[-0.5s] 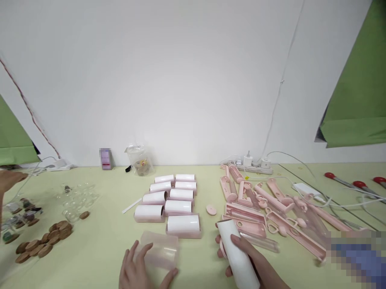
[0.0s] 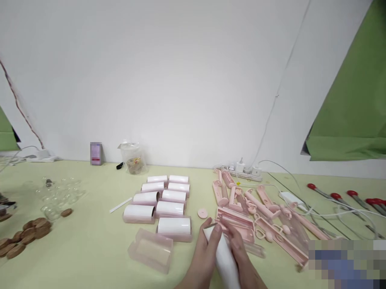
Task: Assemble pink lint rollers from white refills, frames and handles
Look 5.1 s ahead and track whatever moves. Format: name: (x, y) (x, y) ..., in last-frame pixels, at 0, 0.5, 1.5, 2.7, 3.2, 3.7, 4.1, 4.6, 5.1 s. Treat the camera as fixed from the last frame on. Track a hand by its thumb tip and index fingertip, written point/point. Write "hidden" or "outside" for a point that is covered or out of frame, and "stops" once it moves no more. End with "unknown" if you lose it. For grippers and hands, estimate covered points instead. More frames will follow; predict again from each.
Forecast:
white refill roll: (222, 255) (221, 262) (216, 267) (213, 237) (231, 260) (221, 264) (213, 264) (209, 252) (220, 265)
round pink end cap: hidden hidden hidden (195, 232) outside hidden hidden hidden hidden
round pink end cap: (203, 213) (203, 213) (203, 213) (231, 231) hidden hidden hidden hidden hidden
pink roller frame: (235, 223) (235, 223) (235, 223) (235, 223) (235, 223) (235, 223) (232, 226) (258, 233) (245, 275)
left hand: (219, 223)/(212, 219) (226, 239)/(224, 241) (211, 227)/(220, 231) (205, 239)/(192, 222) (230, 281)/(222, 264) (227, 248)/(217, 229) (220, 240)/(216, 234) (211, 228)/(201, 223) (221, 235)/(214, 229)
right hand: (229, 237)/(223, 222) (221, 238)/(220, 221) (225, 247)/(224, 222) (235, 235)/(226, 223) (238, 241)/(228, 227) outside/(225, 233) (218, 225)/(216, 222) (257, 196)/(247, 209) (242, 224)/(227, 242)

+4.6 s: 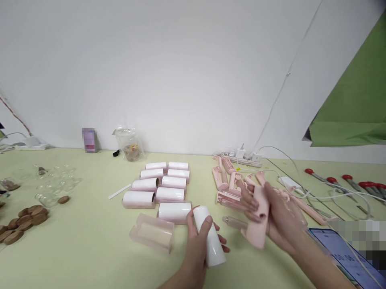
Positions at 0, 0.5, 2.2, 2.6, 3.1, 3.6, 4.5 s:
white refill roll: (209, 236) (221, 249) (211, 264) (213, 253) (225, 249) (228, 243) (207, 259)
translucent roller cover: (152, 232) (152, 232) (152, 232) (152, 232) (151, 232) (168, 242) (204, 264)
pink roller frame: (258, 217) (244, 255) (232, 268) (226, 249) (236, 241) (228, 228) (212, 247)
left hand: (212, 214)/(200, 209) (222, 221)/(214, 215) (214, 283)/(218, 252) (219, 271)/(225, 236) (150, 251)/(154, 223) unknown
right hand: (261, 182)/(249, 195) (243, 209)/(227, 227) (230, 278)/(231, 271) (223, 233)/(219, 241) (231, 223)/(223, 225) (230, 236)/(219, 218) (210, 260)/(201, 239)

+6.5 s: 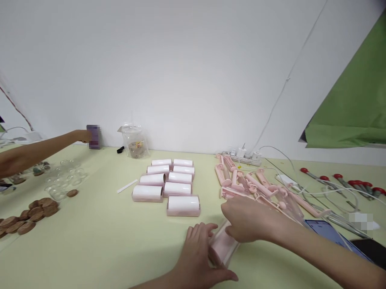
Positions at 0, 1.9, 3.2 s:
translucent roller cover: (226, 254) hidden (226, 244)
clear handle sleeve: hidden (221, 216) (233, 223)
pink handle insert with loop: (234, 176) (236, 176) (236, 207)
left hand: (233, 282)/(215, 228) (232, 223)/(243, 234) (243, 206)/(237, 223)
right hand: (240, 229)/(237, 231) (242, 167)/(241, 170) (230, 212)/(233, 210)

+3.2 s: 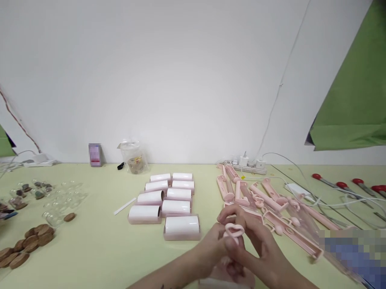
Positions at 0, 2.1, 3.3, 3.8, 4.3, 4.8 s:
translucent roller cover: (226, 282) hidden (180, 165) stops
pink roller frame: (226, 272) hidden (180, 160) stops
clear handle sleeve: (234, 253) hidden (180, 151) stops
pink handle insert with loop: (234, 234) hidden (180, 145) stops
white refill roll: (182, 226) (182, 226) (182, 226) (179, 227) (200, 227) (222, 227)
translucent roller cover: (182, 236) (182, 236) hidden (177, 237) (200, 235) (224, 232)

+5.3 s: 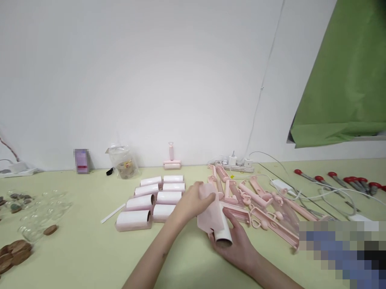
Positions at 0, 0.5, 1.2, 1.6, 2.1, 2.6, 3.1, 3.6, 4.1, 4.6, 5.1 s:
white refill roll: (220, 223) (238, 206) (221, 244) (214, 262) (215, 263) (192, 229) (199, 240) (197, 229) (187, 228) (186, 227) (188, 229)
translucent roller cover: (209, 210) (204, 235) (211, 237) stops
round pink end cap: hidden hidden (187, 217) (197, 228) (199, 234) hidden hidden hidden hidden hidden hidden
round pink end cap: hidden hidden (209, 250) (207, 282) (210, 282) (223, 226) (217, 257) hidden hidden hidden hidden
pink roller frame: (236, 213) (236, 213) (236, 213) (236, 213) (236, 213) (236, 213) (236, 213) (236, 213) (229, 210) stops
left hand: (212, 193)/(202, 182) (197, 245)/(191, 224) (193, 221)/(189, 213) (196, 232)/(203, 221) (207, 248)/(208, 227) (177, 213)/(175, 203) (185, 223)/(183, 221) (188, 208)/(203, 212) (182, 206)/(188, 204) (184, 206)/(187, 204) (184, 206)/(185, 198)
right hand: (221, 208)/(211, 213) (239, 193)/(228, 193) (214, 221)/(202, 232) (203, 236)/(198, 255) (207, 241)/(197, 244) (224, 225)/(221, 216) (219, 251)/(207, 236) (203, 267)/(196, 251) (233, 214)/(231, 216) (226, 204)/(229, 210) (224, 208)/(226, 210)

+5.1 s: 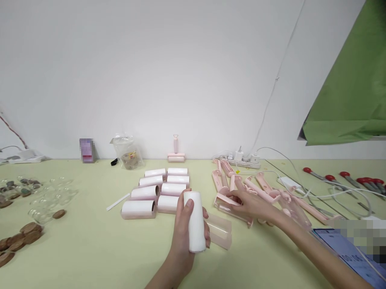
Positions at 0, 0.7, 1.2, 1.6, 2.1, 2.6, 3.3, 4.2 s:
white refill roll: (195, 222) (194, 221) (195, 223) (201, 232) (202, 243) (201, 232) (213, 233) (216, 251)
translucent roller cover: (217, 231) (217, 231) (217, 231) (217, 231) (217, 231) (217, 238) (217, 246) (215, 257)
pink roller frame: (233, 206) (234, 191) (208, 223) (212, 239) (216, 251) (218, 229) (212, 219) (216, 239)
clear handle sleeve: hidden hidden (240, 210) (240, 210) (240, 210) (240, 210) hidden (237, 221)
left hand: (191, 199)/(191, 190) (189, 200)/(188, 193) (186, 203)/(182, 195) (217, 246)/(200, 206) (208, 278)/(213, 228) (214, 252)/(197, 200) (208, 259)/(191, 209) (205, 263)/(200, 227)
right hand: (229, 203)/(231, 205) (227, 187)/(227, 186) (201, 209)/(202, 214) (218, 223)/(217, 218) (226, 249)/(220, 249) (220, 242)/(210, 224) (207, 223)/(199, 212) (239, 221)/(232, 217)

